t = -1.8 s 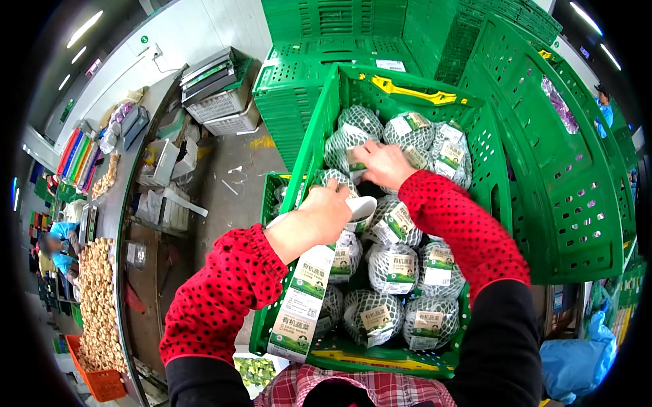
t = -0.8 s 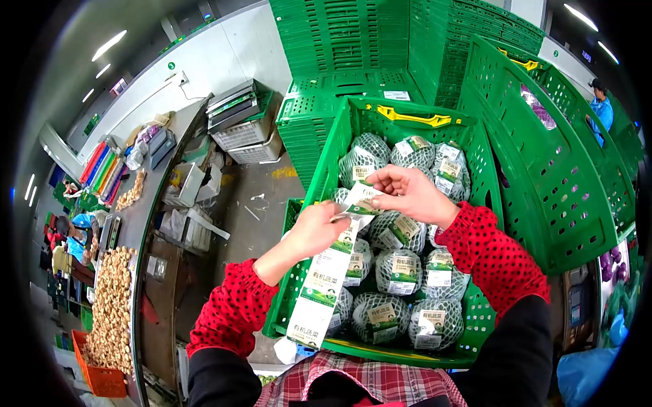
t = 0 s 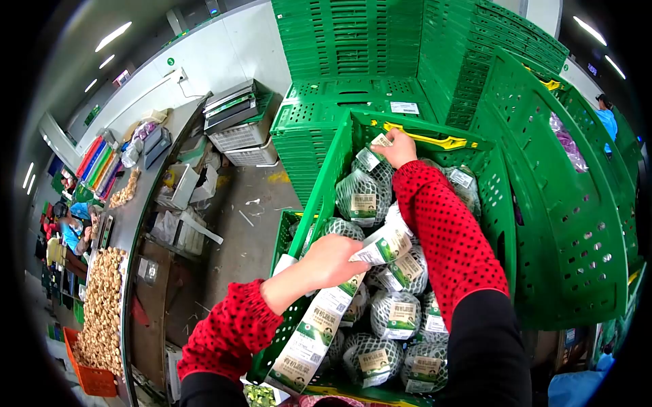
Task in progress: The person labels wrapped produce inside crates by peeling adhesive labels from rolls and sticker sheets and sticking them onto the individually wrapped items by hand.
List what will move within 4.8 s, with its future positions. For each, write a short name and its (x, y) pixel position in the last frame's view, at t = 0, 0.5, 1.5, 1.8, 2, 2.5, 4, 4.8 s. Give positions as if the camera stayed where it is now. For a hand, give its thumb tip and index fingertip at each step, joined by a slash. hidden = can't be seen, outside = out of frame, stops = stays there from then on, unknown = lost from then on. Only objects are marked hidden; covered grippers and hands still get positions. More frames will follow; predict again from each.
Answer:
long strip of product labels: (328, 310) (337, 295) (281, 338) (297, 389) (288, 376) (306, 370) (310, 348) (310, 348)
green and white product label: hidden hidden (186, 355) (181, 341) (203, 384) (251, 361) (276, 334) (285, 320)
left hand: (365, 266)/(357, 259) (349, 248)/(350, 240) (227, 373)/(230, 369) outside (245, 389)/(244, 384) (255, 370)/(256, 369) (276, 322)/(278, 327) (280, 314)/(276, 313)
right hand: (373, 148)/(388, 140) (358, 166)/(360, 151) (176, 342)/(177, 336) (175, 334)/(174, 325) (196, 379)/(198, 371) (267, 303)/(265, 289) (293, 314)/(296, 307) (302, 307)/(306, 300)

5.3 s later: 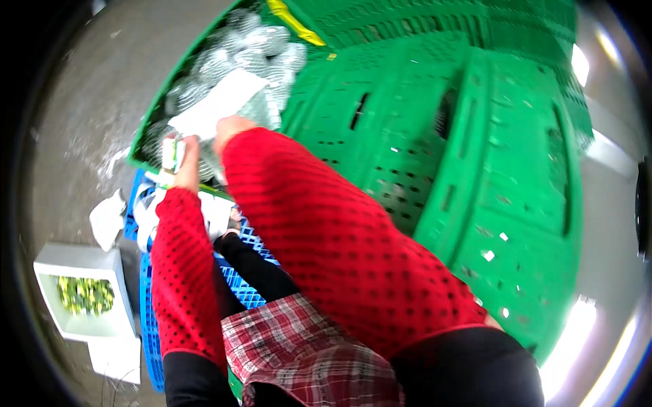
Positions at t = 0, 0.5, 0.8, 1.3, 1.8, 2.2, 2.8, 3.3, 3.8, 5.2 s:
sheet of small green stickers: (229, 112) hidden hidden hidden (593, 279) (568, 299) (576, 297) (562, 289) (554, 273) (558, 220)

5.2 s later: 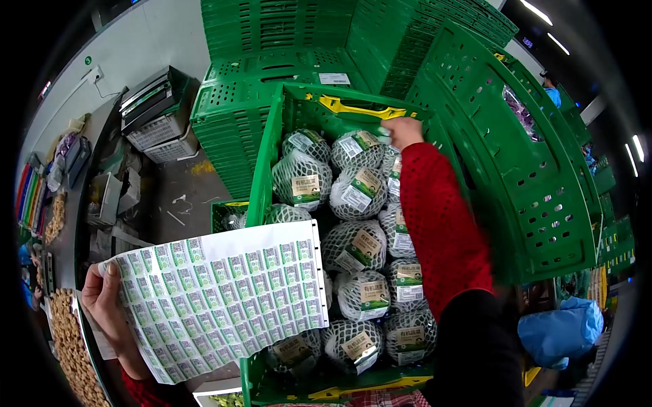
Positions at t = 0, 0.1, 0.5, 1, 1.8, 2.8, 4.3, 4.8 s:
green and white product label: (100, 336) (99, 333) (100, 334) (100, 337) (100, 342) (93, 375) hidden (138, 406)
sheet of small green stickers: (224, 297) (228, 299) (235, 307) (210, 331) (203, 344) (181, 313) (202, 389) outside
left hand: (110, 261)/(117, 275) (113, 264)/(118, 276) (121, 264)/(128, 273) (134, 287)/(134, 285) (130, 275)/(137, 285) (75, 309)/(84, 315) (144, 348)/(140, 345) (173, 368)/(166, 370)
right hand: (378, 124)/(384, 128) (373, 145)/(378, 138) (365, 178)/(379, 163) (248, 290)/(231, 237) (210, 296)/(201, 294) (314, 180)/(321, 177) (253, 346)/(236, 316) (194, 378)/(174, 382)

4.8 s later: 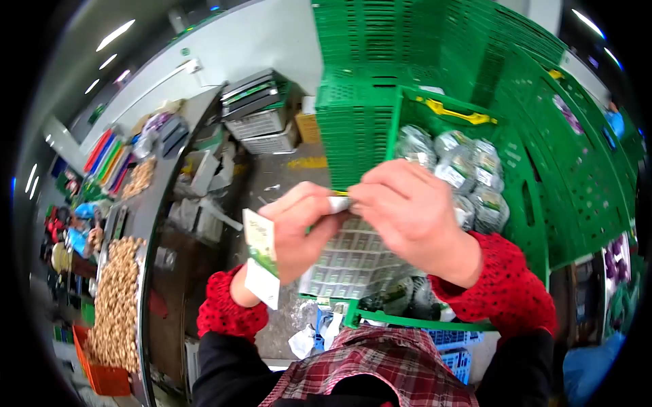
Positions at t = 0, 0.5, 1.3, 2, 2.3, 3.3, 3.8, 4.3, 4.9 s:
green and white product label: (262, 258) (222, 247) (180, 266) (185, 266) (182, 280) (177, 290) (183, 296) (193, 285) (173, 278)
sheet of small green stickers: (351, 249) (350, 246) (317, 225) (335, 245) (326, 261) (321, 287) (324, 294) (322, 289) (286, 256)
left hand: (337, 213)/(339, 203) (280, 203)/(280, 198) (205, 201)/(210, 198) (235, 229)/(235, 209) (229, 240)/(228, 230) (230, 250)/(228, 245) (240, 254)/(241, 253) (249, 240)/(253, 242) (208, 229)/(216, 230)
right hand: (366, 207)/(362, 192) (502, 197)/(502, 203) (466, 248)/(472, 237) (440, 212)/(440, 194) (424, 242)/(426, 226) (410, 269)/(417, 267) (392, 279)/(388, 256) (404, 278)/(397, 268) (438, 228)/(438, 229)

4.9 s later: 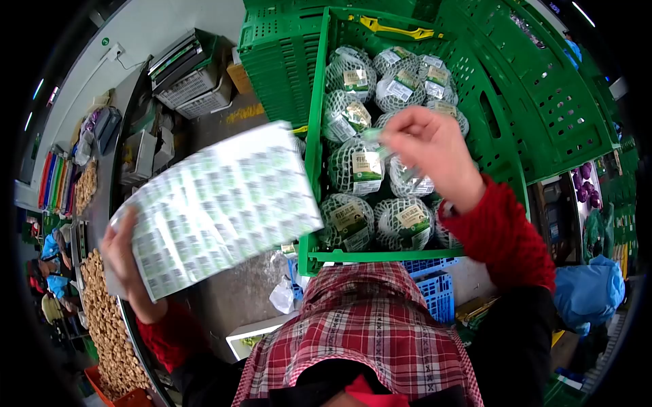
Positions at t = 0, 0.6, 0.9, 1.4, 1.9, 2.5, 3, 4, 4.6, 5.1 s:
green and white product label: (113, 277) (122, 304) (124, 297) (124, 294) (154, 272) (250, 263) (273, 48) hidden hidden (439, 246)
sheet of small green stickers: (219, 212) (210, 223) (215, 219) (214, 203) (213, 180) (308, 174) stops
green crate of labeled netted produce: (402, 137) (402, 137) (402, 137) (402, 137) (402, 137) (390, 130) (454, 148) (471, 125) (475, 274) (440, 302)
left hand: (130, 209)/(139, 206) (122, 240)/(130, 234) (124, 234)/(132, 226) (140, 241)/(119, 214) (155, 225)/(154, 218) (260, 242)/(252, 252) (348, 33)/(339, 22) (368, 17)/(368, 24) (438, 250)/(434, 251) (451, 258)/(449, 256)
right hand: (386, 137)/(387, 140) (362, 201)/(371, 198) (362, 220)/(364, 200) (431, 212)/(431, 192) (464, 214)/(459, 190) (465, 266)/(478, 244) (491, 269)/(527, 245) (550, 141)/(554, 129) (485, 334)/(480, 337) (450, 340)/(446, 346)

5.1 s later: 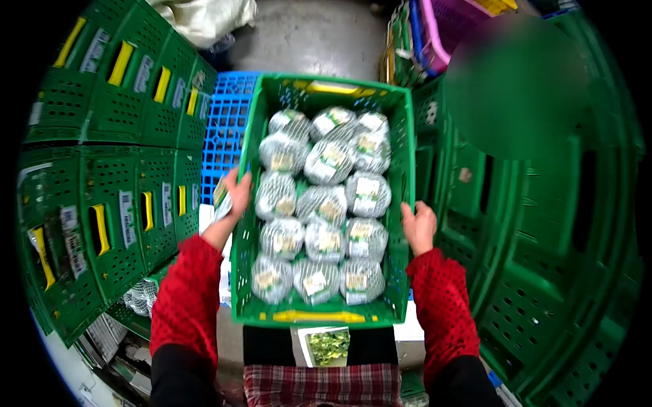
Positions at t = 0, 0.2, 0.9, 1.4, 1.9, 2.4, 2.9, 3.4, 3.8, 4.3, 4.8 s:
green and white product label: (221, 199) (260, 166) (221, 318) (184, 374) (148, 349) (156, 352) outside outside outside outside outside
green crate of labeled netted produce: (324, 201) (333, 178) (333, 182) (333, 182) (333, 182) (333, 182) hidden hidden hidden hidden hidden
green crate of unlabeled netted produce: outside outside outside outside (98, 344) (104, 341) (128, 372) hidden hidden hidden hidden
left hand: (247, 174)/(248, 171) (279, 153)/(277, 146) (224, 291)/(230, 290) (168, 356)/(171, 357) (136, 337)/(142, 342) (147, 340)/(151, 344) (183, 406)/outside outside outside outside outside
right hand: (403, 204)/(412, 211) (394, 190)/(402, 193) (268, 296)/(270, 290) (129, 311)/(129, 302) (112, 274)/(107, 261) (107, 271)/(104, 259) (111, 325)/(111, 323) unknown

